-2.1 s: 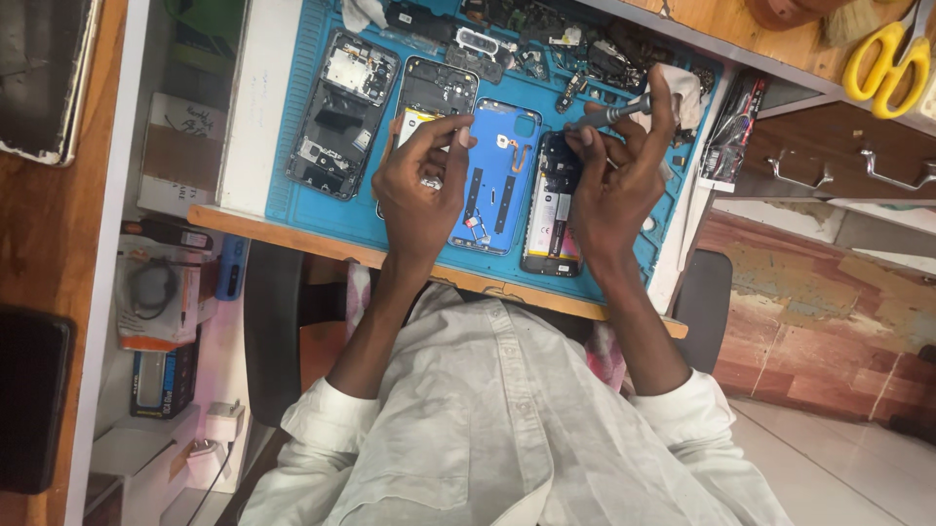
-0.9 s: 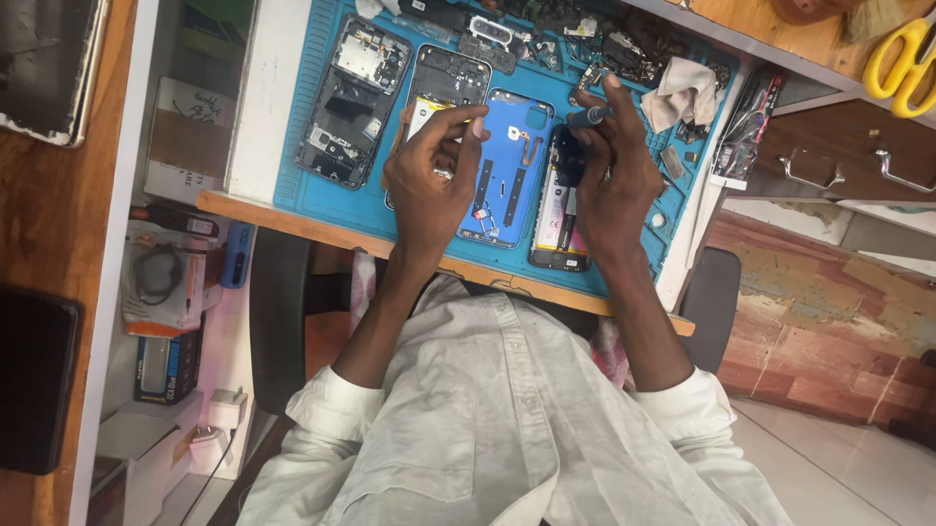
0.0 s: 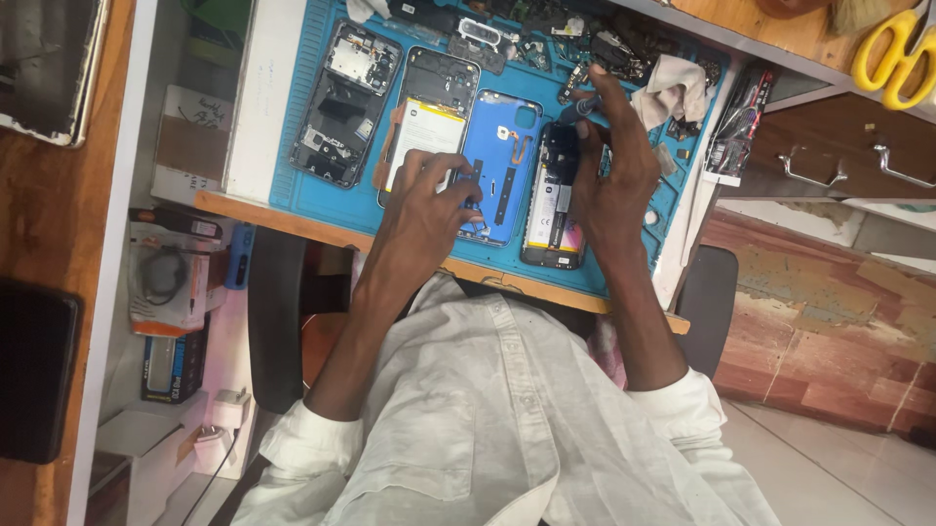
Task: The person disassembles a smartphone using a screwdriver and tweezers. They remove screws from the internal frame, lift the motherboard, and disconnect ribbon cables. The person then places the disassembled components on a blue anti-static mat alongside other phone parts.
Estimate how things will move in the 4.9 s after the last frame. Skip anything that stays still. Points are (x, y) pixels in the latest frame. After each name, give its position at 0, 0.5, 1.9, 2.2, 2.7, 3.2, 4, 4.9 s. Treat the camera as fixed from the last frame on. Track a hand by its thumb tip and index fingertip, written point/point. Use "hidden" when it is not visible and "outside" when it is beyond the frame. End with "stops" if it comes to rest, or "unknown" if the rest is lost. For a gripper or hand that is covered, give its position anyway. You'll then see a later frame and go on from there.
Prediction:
silver precision screwdriver: (581, 107) (573, 108) (537, 227) (580, 200) (623, 217) (571, 232) (654, 227) (639, 221)
blue phone back cover: (497, 168) (497, 168) (497, 168) (535, 133) (577, 143) (497, 166) stops
opened black phone with battery and ribbon cable: (557, 196) (557, 196) (557, 196) (557, 196) (557, 196) (557, 196) (599, 197) (584, 206)
small black SIM tray: hidden hidden (480, 216) (516, 186) (552, 195) (477, 213) stops
left hand: (475, 216)/(478, 195) (454, 202)/(459, 186) (474, 219)/(465, 172) (452, 189)/(448, 167) (409, 162)/(405, 144) (407, 162)/(404, 144) (406, 166)/(405, 143) (414, 168)/(414, 148)
right hand: (584, 121)/(598, 70) (573, 123)/(589, 76) (513, 220)/(524, 225) (553, 197)/(564, 202) (591, 209)/(602, 212) (525, 218)/(556, 220) (615, 215)/(621, 219) (601, 205)/(603, 206)

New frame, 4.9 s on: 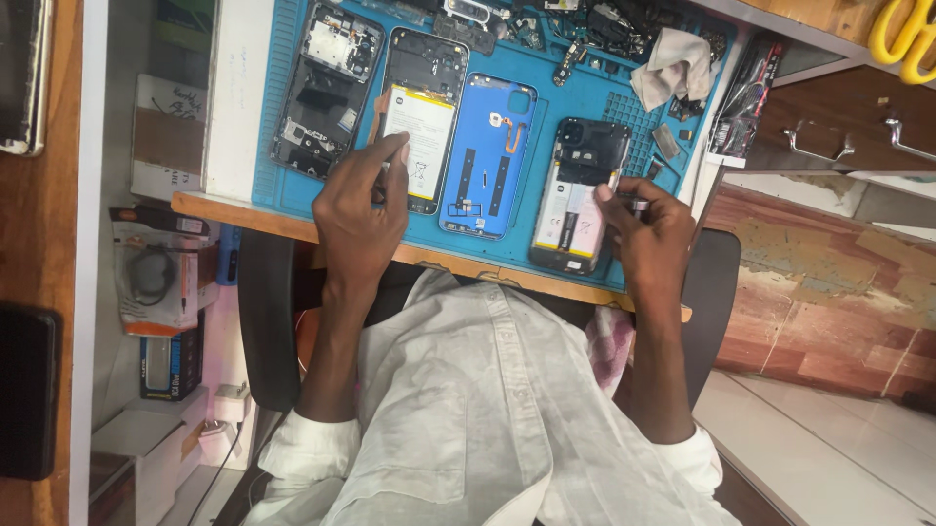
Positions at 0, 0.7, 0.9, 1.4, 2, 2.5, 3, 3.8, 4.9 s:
blue phone back cover: (487, 156) (487, 156) (487, 156) (487, 156) (487, 156) (487, 156) (474, 154) (508, 123) (463, 126)
opened black phone with battery and ribbon cable: (579, 196) (564, 192) (561, 185) stops
small black SIM tray: (467, 209) (467, 209) (467, 209) (467, 209) (467, 209) (467, 209) (470, 227) hidden (509, 190)
left hand: (400, 156)/(399, 135) (409, 157)/(406, 139) (416, 162)/(416, 145) (442, 195)/(426, 185) (484, 240)/(439, 198) (483, 232)/(442, 167) (462, 163)/(462, 130) (506, 164)/(486, 94) (458, 134)/(462, 95)
right hand: (599, 190)/(602, 191) (583, 198)/(602, 183) (583, 205)/(600, 182) (619, 193)/(634, 159) (526, 214)/(537, 197) (505, 219)/(511, 215) (499, 214)/(502, 210) (495, 221)/(498, 192) (528, 196)/(532, 166)

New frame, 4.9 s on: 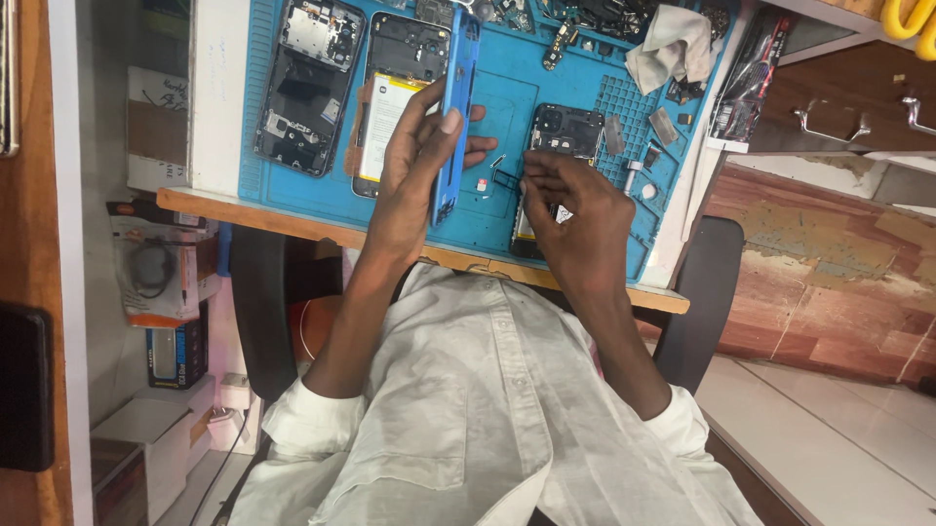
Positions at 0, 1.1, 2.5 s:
blue phone back cover: (455, 114) (415, 122) (425, 123)
small black SIM tray: (505, 180) (491, 196) (509, 164)
left hand: (450, 122)/(456, 81) (387, 130)/(429, 94) (403, 129)/(441, 94)
right hand: (525, 186)/(529, 154) (484, 202)/(487, 184) (498, 164)/(503, 146)

